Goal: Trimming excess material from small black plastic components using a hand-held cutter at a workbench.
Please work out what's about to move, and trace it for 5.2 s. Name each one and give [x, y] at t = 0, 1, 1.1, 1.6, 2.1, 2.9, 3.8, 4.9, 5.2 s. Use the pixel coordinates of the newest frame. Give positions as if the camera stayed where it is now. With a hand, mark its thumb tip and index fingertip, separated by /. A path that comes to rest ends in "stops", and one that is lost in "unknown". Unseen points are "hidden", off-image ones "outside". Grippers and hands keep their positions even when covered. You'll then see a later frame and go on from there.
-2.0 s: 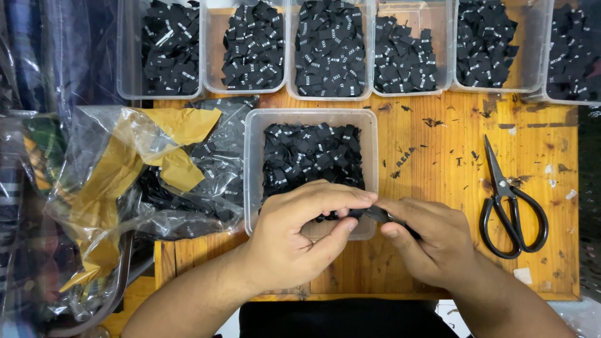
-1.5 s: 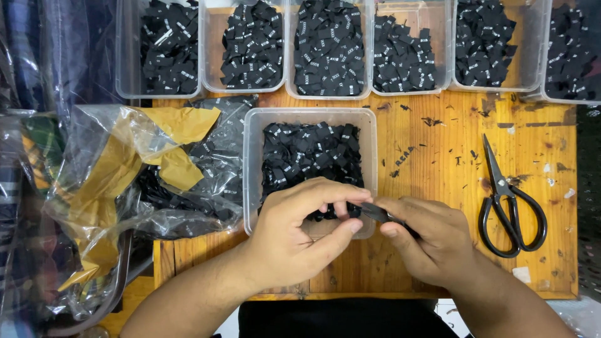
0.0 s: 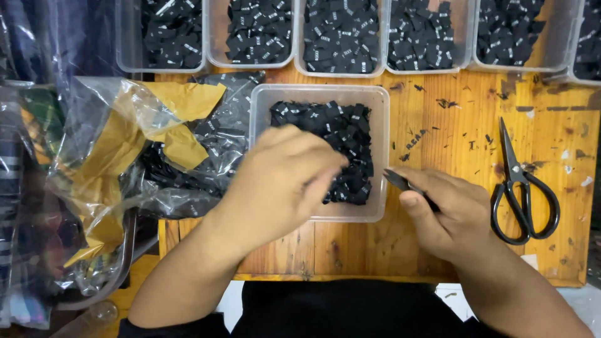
small black thread snips: [408, 187] [424, 166] [424, 174] [428, 173] [430, 162] [420, 173] [376, 190] [386, 181] [390, 175]
small black label: hidden [364, 192] [377, 184] [343, 177] [349, 161] [368, 174] [350, 177] [355, 180] [352, 170]
left hand: [335, 169]/[346, 166] [377, 189]/[379, 191] [380, 190]/[380, 190] [348, 188]/[326, 189] [341, 171]/[350, 171] [367, 182]/[371, 171] [346, 180]/[347, 175] [345, 179]/[347, 177] [345, 176]/[348, 166]
right hand: [404, 197]/[394, 169] [415, 176]/[409, 148] [399, 188]/[404, 158] [393, 176]/[421, 191] [398, 173]/[389, 163] [376, 178]/[377, 176] [376, 206]/[360, 184] [390, 196]/[370, 177] [394, 192]/[376, 168]

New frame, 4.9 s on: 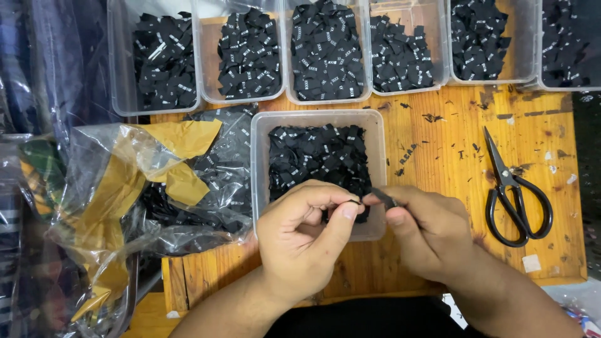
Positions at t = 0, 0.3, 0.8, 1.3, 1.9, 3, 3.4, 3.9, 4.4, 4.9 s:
small black thread snips: [387, 200] [390, 194] [398, 189] [400, 193] [387, 200] [382, 204] [381, 205] stops
small black label: [359, 204] [356, 195] [349, 198] [358, 199] [351, 191] [355, 199] stops
left hand: [350, 204]/[351, 201] [348, 201]/[351, 191] [336, 194]/[355, 187] [351, 202]/[359, 190] [348, 198]/[346, 184] [353, 203]/[353, 196] [353, 207]/[355, 197] stops
right hand: [393, 214]/[371, 196] [397, 211]/[376, 187] [403, 205]/[379, 181] [402, 208]/[383, 180] [387, 214]/[370, 185] [381, 220]/[366, 194] [380, 221]/[362, 199] stops

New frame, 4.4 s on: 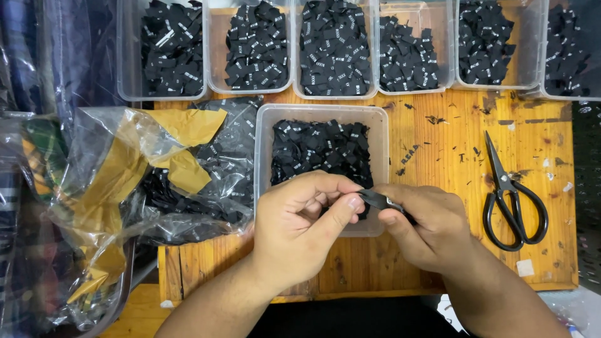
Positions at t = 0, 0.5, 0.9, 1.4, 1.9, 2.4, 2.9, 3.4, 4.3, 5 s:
small black thread snips: [385, 203] [385, 205] [386, 207] [385, 206] [387, 205] [385, 207] [396, 197] [389, 203] [404, 198] [404, 201]
right hand: [383, 215]/[367, 198] [385, 217]/[367, 198] [383, 219]/[366, 199] [384, 217]/[368, 198] [386, 220]/[370, 198] [384, 218]/[368, 201] [395, 211]/[380, 186] [387, 217]/[372, 198] [403, 211]/[386, 183] [404, 214]/[385, 186]

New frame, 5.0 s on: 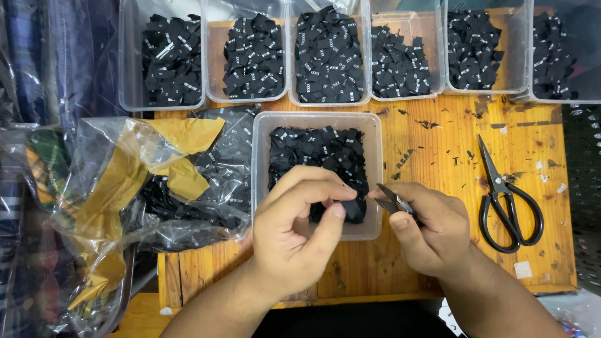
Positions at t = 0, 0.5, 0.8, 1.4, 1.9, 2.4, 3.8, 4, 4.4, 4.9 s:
small black thread snips: [397, 203] [394, 205] [390, 209] [378, 214] [376, 214] [376, 214] [377, 213] [378, 213] [380, 218] [387, 215]
small black label: [347, 204] [344, 203] [350, 200] [350, 197] [351, 196] [353, 197] [353, 201] [354, 201] [330, 189] [161, 133]
left hand: [338, 203]/[350, 192] [339, 205]/[346, 192] [345, 200]/[349, 193] [345, 194]/[350, 187] [348, 195]/[352, 186] [350, 198]/[355, 188] [351, 199]/[356, 190] [352, 199]/[356, 190] [325, 190]/[329, 182] [150, 138]/[150, 121]
right hand: [397, 216]/[379, 189] [393, 218]/[375, 193] [388, 221]/[372, 196] [374, 229]/[362, 203] [371, 229]/[360, 207] [372, 230]/[361, 209] [372, 229]/[361, 208] [374, 231]/[364, 208] [376, 232]/[365, 207] [382, 227]/[367, 204]

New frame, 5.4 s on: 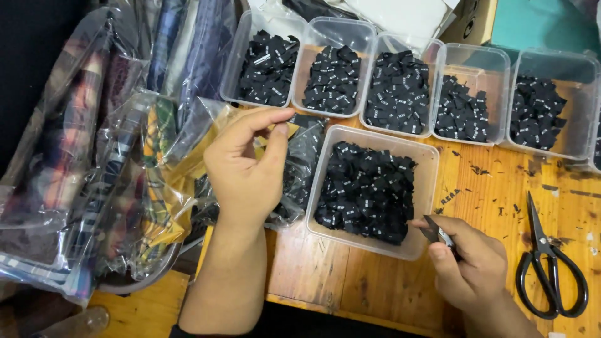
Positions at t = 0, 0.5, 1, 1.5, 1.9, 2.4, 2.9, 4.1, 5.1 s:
small black thread snips: [441, 237] [447, 239] [453, 242] [454, 246] [497, 205] [503, 231] [521, 256] [506, 247] [504, 245]
square clear tub of black labels: [372, 191] [372, 191] [372, 191] [372, 191] [372, 191] [372, 191] [378, 189] [381, 190] [386, 180]
left hand: [281, 123]/[289, 112] [333, 153]/[348, 122] [350, 140]/[380, 104] [380, 143]/[406, 105] [348, 185]/[372, 179] [342, 192]/[365, 194] [323, 200]/[334, 214] [350, 188]/[367, 180] [362, 159]/[384, 140]
right hand: [436, 242]/[420, 221] [426, 242]/[427, 220] [430, 238]/[432, 221] [436, 244]/[436, 224] [482, 209]/[462, 196] [484, 227]/[460, 212] [494, 241]/[472, 230] [474, 231]/[464, 223] [471, 229]/[462, 223]

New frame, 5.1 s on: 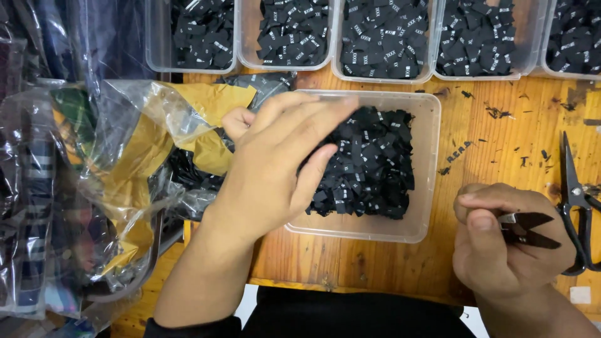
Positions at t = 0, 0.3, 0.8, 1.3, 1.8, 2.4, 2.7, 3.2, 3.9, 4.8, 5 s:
small black thread snips: [521, 228] [508, 225] [503, 224] [470, 219] [462, 230] [457, 224] [430, 227] [410, 226] [413, 233] stops
small black label: hidden hidden [343, 159] [349, 170] [418, 228] [404, 212] [384, 211] [389, 215] [392, 224] stops
left hand: [325, 140]/[352, 108] [319, 186]/[306, 172] [339, 164]/[345, 163] [344, 172]/[350, 169] [401, 229]/[411, 226] [389, 214]/[395, 206] [376, 210]/[388, 199] [380, 222]/[386, 211] [389, 230]/[392, 221] stops
right hand: [479, 208]/[467, 198] [470, 208]/[466, 194] [470, 206]/[461, 192] [440, 210]/[433, 189] [419, 232]/[411, 200] [420, 229]/[414, 203] [434, 251]/[407, 236] [412, 247]/[390, 220] [412, 252]/[386, 230] [412, 250]/[391, 233] [411, 250]/[392, 234]

